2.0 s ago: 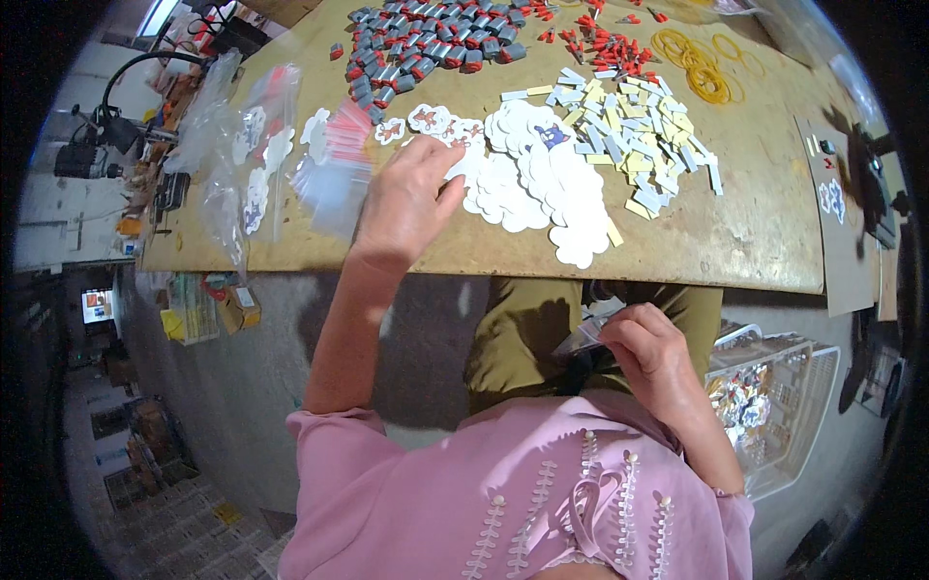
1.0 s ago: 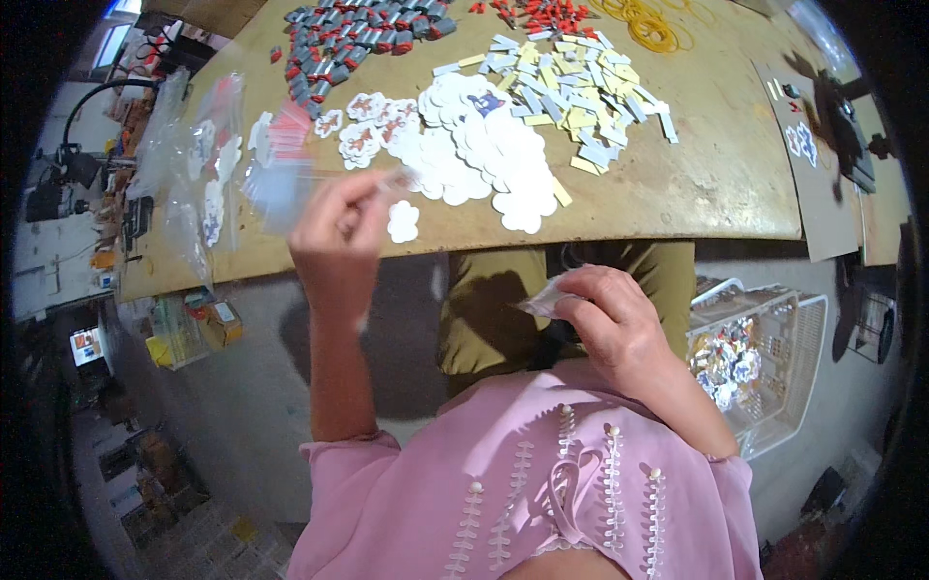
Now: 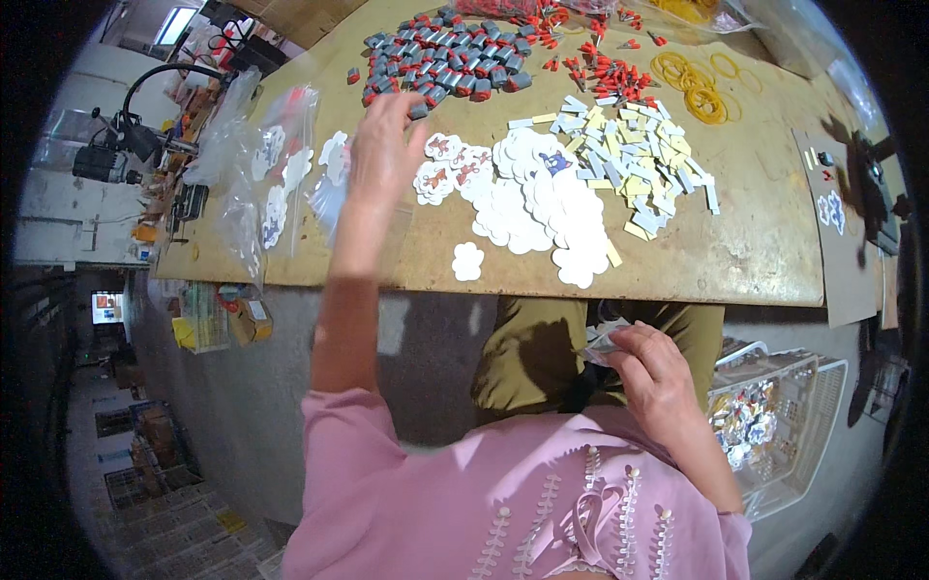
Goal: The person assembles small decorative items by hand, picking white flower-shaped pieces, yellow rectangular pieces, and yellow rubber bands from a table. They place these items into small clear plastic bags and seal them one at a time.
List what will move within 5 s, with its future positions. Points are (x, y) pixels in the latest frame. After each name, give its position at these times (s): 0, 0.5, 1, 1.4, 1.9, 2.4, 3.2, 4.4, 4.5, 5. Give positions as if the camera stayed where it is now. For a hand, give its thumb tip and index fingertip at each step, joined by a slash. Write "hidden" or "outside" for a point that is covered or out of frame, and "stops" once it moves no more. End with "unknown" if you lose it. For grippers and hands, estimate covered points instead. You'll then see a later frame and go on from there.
small clear zip bag: (602, 344) (609, 332) (594, 330) (615, 352) (618, 346) (614, 348) (618, 342) (642, 331) (640, 329) (633, 327)
yellow and white rectangular strips: hidden hidden hidden hidden hidden (635, 227) (644, 198) (646, 313) (639, 322) hidden
left hand: (423, 126)/(419, 107) (414, 116)/(414, 100) (607, 340)/(627, 313) (604, 337)/(625, 322) (606, 276)/(618, 259) (622, 231)/(623, 217) (620, 228)/(629, 209) (640, 314)/(641, 302) (628, 324)/(645, 307) (555, 257)/(568, 246)
right hand: (616, 373)/(615, 356) (624, 361)/(623, 342) (613, 361)/(615, 337) (617, 370)/(621, 338) (617, 378)/(620, 357) (615, 378)/(616, 359) (630, 373)/(628, 357) (638, 352)/(645, 336) (634, 356)/(643, 335) (648, 355)/(643, 342)

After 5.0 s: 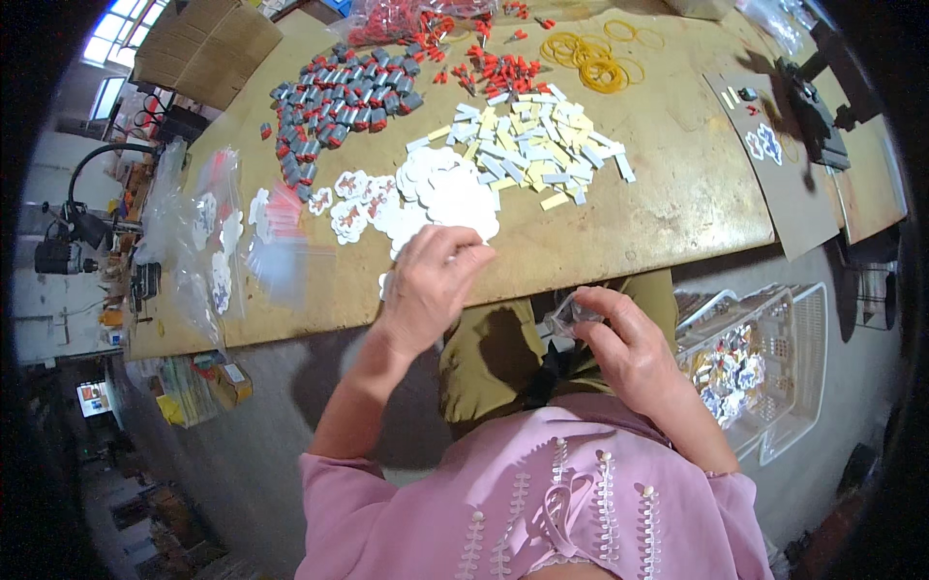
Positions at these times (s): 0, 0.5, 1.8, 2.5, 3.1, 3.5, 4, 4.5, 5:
small clear zip bag: (570, 316) (589, 314) (634, 303) (627, 302) (639, 297) (640, 295) (651, 287) hidden hidden
pair of yellow rubber bands: (620, 32) (620, 32) (620, 32) (621, 38) (638, 41) (635, 47) (670, 113) (677, 288) (618, 286)
left hand: (478, 267)/(486, 254) (460, 89)/(471, 78) (442, 48)/(432, 47) (600, 39)/(599, 25) (629, 47)/(630, 32) (628, 49)/(629, 35) (657, 118)/(671, 96) (632, 309)/(681, 246) (587, 284)/(604, 263)
right hand: (594, 339)/(583, 329) (610, 344)/(605, 326) (649, 330)/(645, 312) (646, 333)/(644, 316) (653, 328)/(653, 311) (654, 324)/(655, 311) (665, 317)/(666, 303) (617, 303)/(609, 271) (593, 299)/(585, 268)

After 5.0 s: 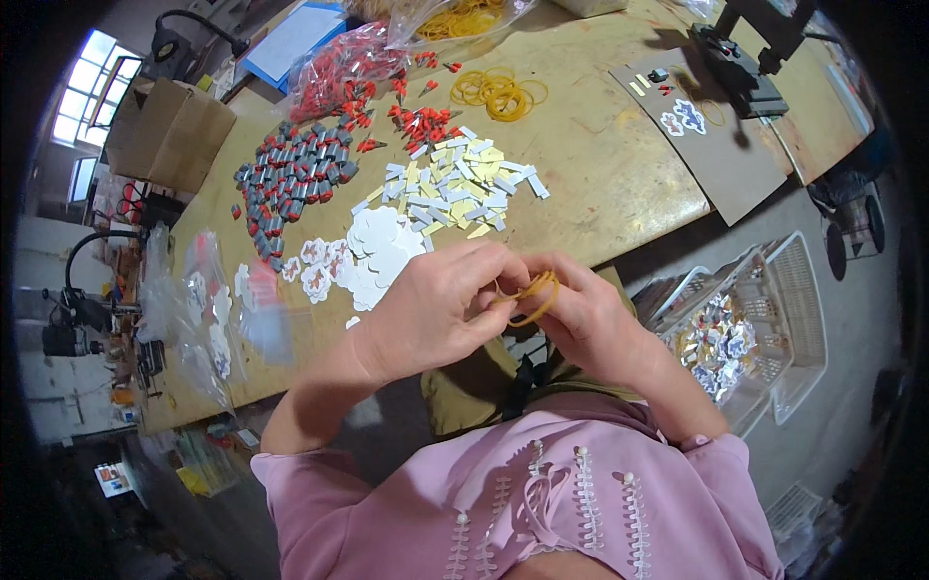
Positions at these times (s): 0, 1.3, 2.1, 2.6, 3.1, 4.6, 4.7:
small clear zip bag: hidden (484, 327) (490, 316) (501, 324) (506, 334) hidden hidden
pair of yellow rubber bands: (531, 297) (490, 325) (496, 320) (505, 325) (513, 330) hidden hidden
left hand: (506, 301)/(515, 280) (479, 352)/(476, 317) (467, 315)/(471, 308) (494, 316)/(485, 315) (463, 318)/(486, 298) (511, 300)/(516, 289) (508, 294)/(512, 284)
right hand: (525, 312)/(506, 287) (503, 332)/(490, 325) (518, 297)/(511, 286) (513, 312)/(506, 301) (558, 357)/(541, 362) (694, 297)/(687, 288) (679, 280)/(670, 269)

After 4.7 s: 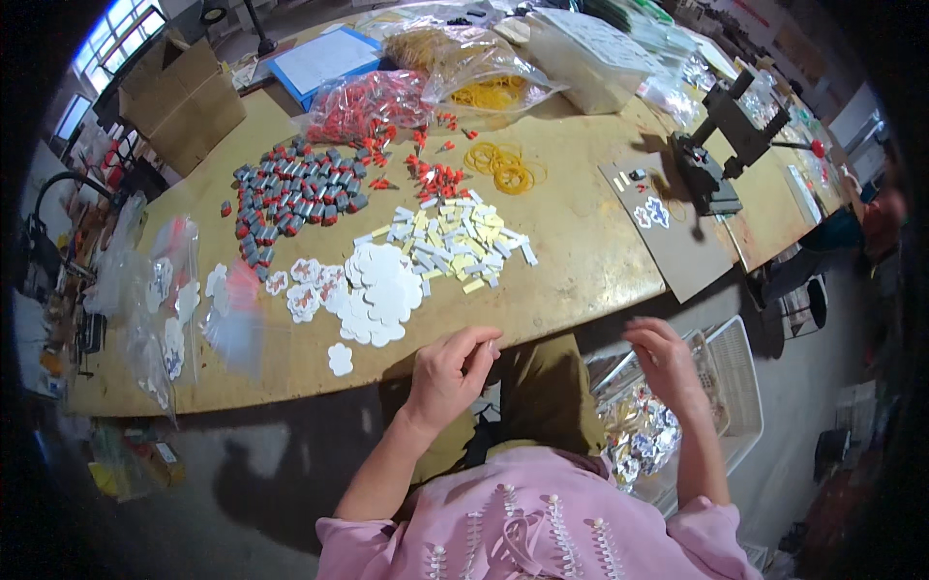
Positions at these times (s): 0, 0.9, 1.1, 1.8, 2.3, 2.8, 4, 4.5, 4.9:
large bunch of yellow rubber bands: hidden (494, 108) (502, 111) (536, 187) (550, 186) stops
handful of red pointed pieces: hidden hidden hidden hidden (398, 127) (402, 135) (422, 192) stops
small clear zip bag: hidden hidden hidden (273, 351) (273, 351) (273, 351) (273, 351) (310, 372) (407, 417)
left hand: (488, 346)/(493, 337) (491, 356)/(491, 342) (491, 350)/(495, 331) (481, 337)/(484, 322) (495, 357)/(500, 332) (499, 358)/(503, 332) (365, 366)/(354, 354) (308, 403)/(297, 385) (388, 436)/(393, 422)
right hand: (633, 346)/(626, 336) (473, 95)/(474, 84) (515, 106)/(499, 88) (563, 203)/(547, 156) (386, 135)/(390, 109) (375, 143)/(387, 126) (510, 366)/(495, 358) (474, 414)/(459, 410) (436, 380)/(424, 422)

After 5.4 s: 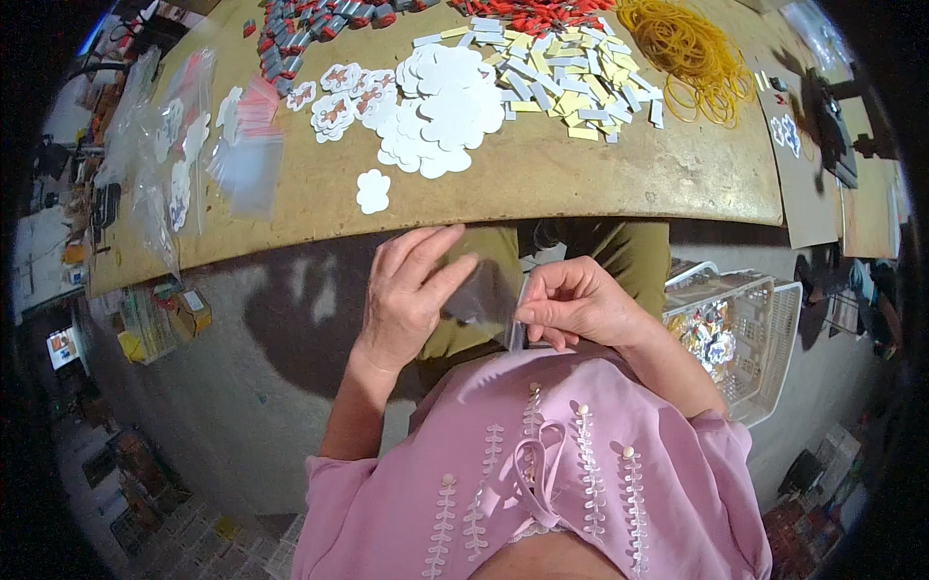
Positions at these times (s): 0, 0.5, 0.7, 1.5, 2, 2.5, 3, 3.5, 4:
small clear zip bag: (491, 300) (551, 245) (547, 248) (520, 304) (532, 287) (522, 293) (523, 284) (546, 252) (528, 270)
white flower-shaped piece with purple print: hidden hidden hidden hidden (468, 170) (473, 206) (469, 209) (459, 170) (520, 249)
large white flower-shaped piece: hidden hidden hidden hidden (486, 135) (494, 180) stops
left hand: (443, 277)/(465, 257) (524, 274)/(521, 267) (512, 266)/(507, 267) (492, 278)/(501, 258) (469, 194)/(461, 145) (471, 234)/(465, 194) (458, 226)/(458, 192) (435, 190)/(434, 171) (489, 254)/(485, 240)
right hand: (520, 308)/(530, 319) (532, 263)/(538, 282) (523, 272)/(536, 292) (564, 327)/(547, 307) (561, 315)/(550, 297) (550, 321)/(539, 303) (552, 316)/(539, 295) (566, 292)/(552, 271) (551, 292)/(533, 269)

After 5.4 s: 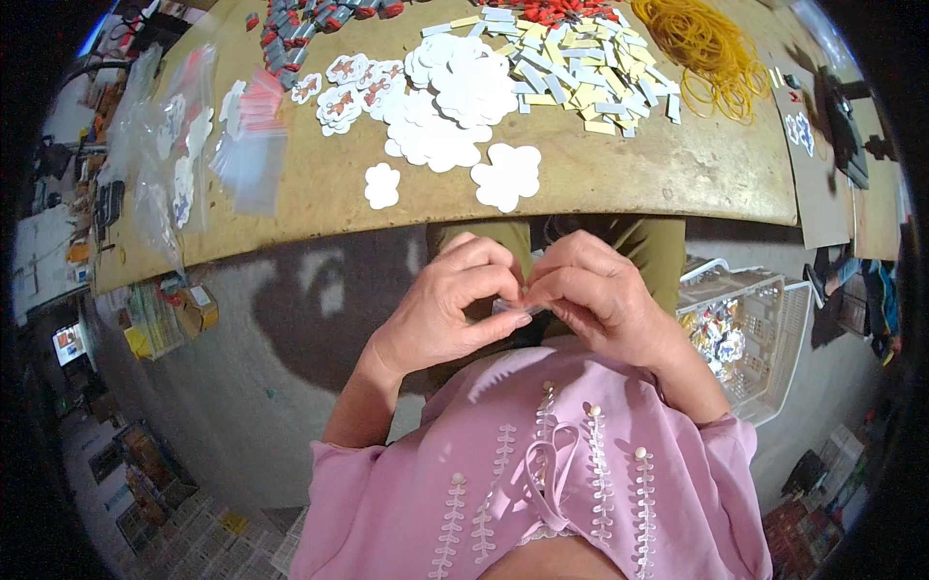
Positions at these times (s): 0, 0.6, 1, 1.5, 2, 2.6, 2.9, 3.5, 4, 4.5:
small white flower-shaped piece: (382, 186) (396, 210) (496, 274) hidden hidden hidden hidden hidden hidden hidden
small clear zip bag: (515, 306) (517, 273) (501, 265) (517, 263) (527, 265) (556, 263) (559, 264) (590, 246) (564, 244) (563, 253)
white flower-shaped piece with purple print: (511, 306) (518, 276) hidden hidden hidden hidden hidden hidden hidden hidden
yellow and white rectangular strips: hidden hidden hidden hidden hidden (535, 104) (514, 85) (594, 238) hidden hidden
left hand: (512, 312)/(507, 296) (400, 233)/(391, 197) (483, 279)/(483, 267) (491, 275)/(492, 256) (342, 126)/(334, 109) (523, 110)/(535, 97) (508, 86)/(505, 76) (564, 233)/(578, 218) (474, 176)/(479, 158) (285, 91)/(281, 73)
right hand: (541, 305)/(534, 298) (556, 306)/(543, 281) (526, 309)/(518, 285) (540, 298)/(533, 282) (553, 295)/(544, 276) (574, 302)/(569, 280) (581, 294)/(576, 278) (585, 278)/(581, 246) (590, 280)/(584, 259) (593, 280)/(587, 264)

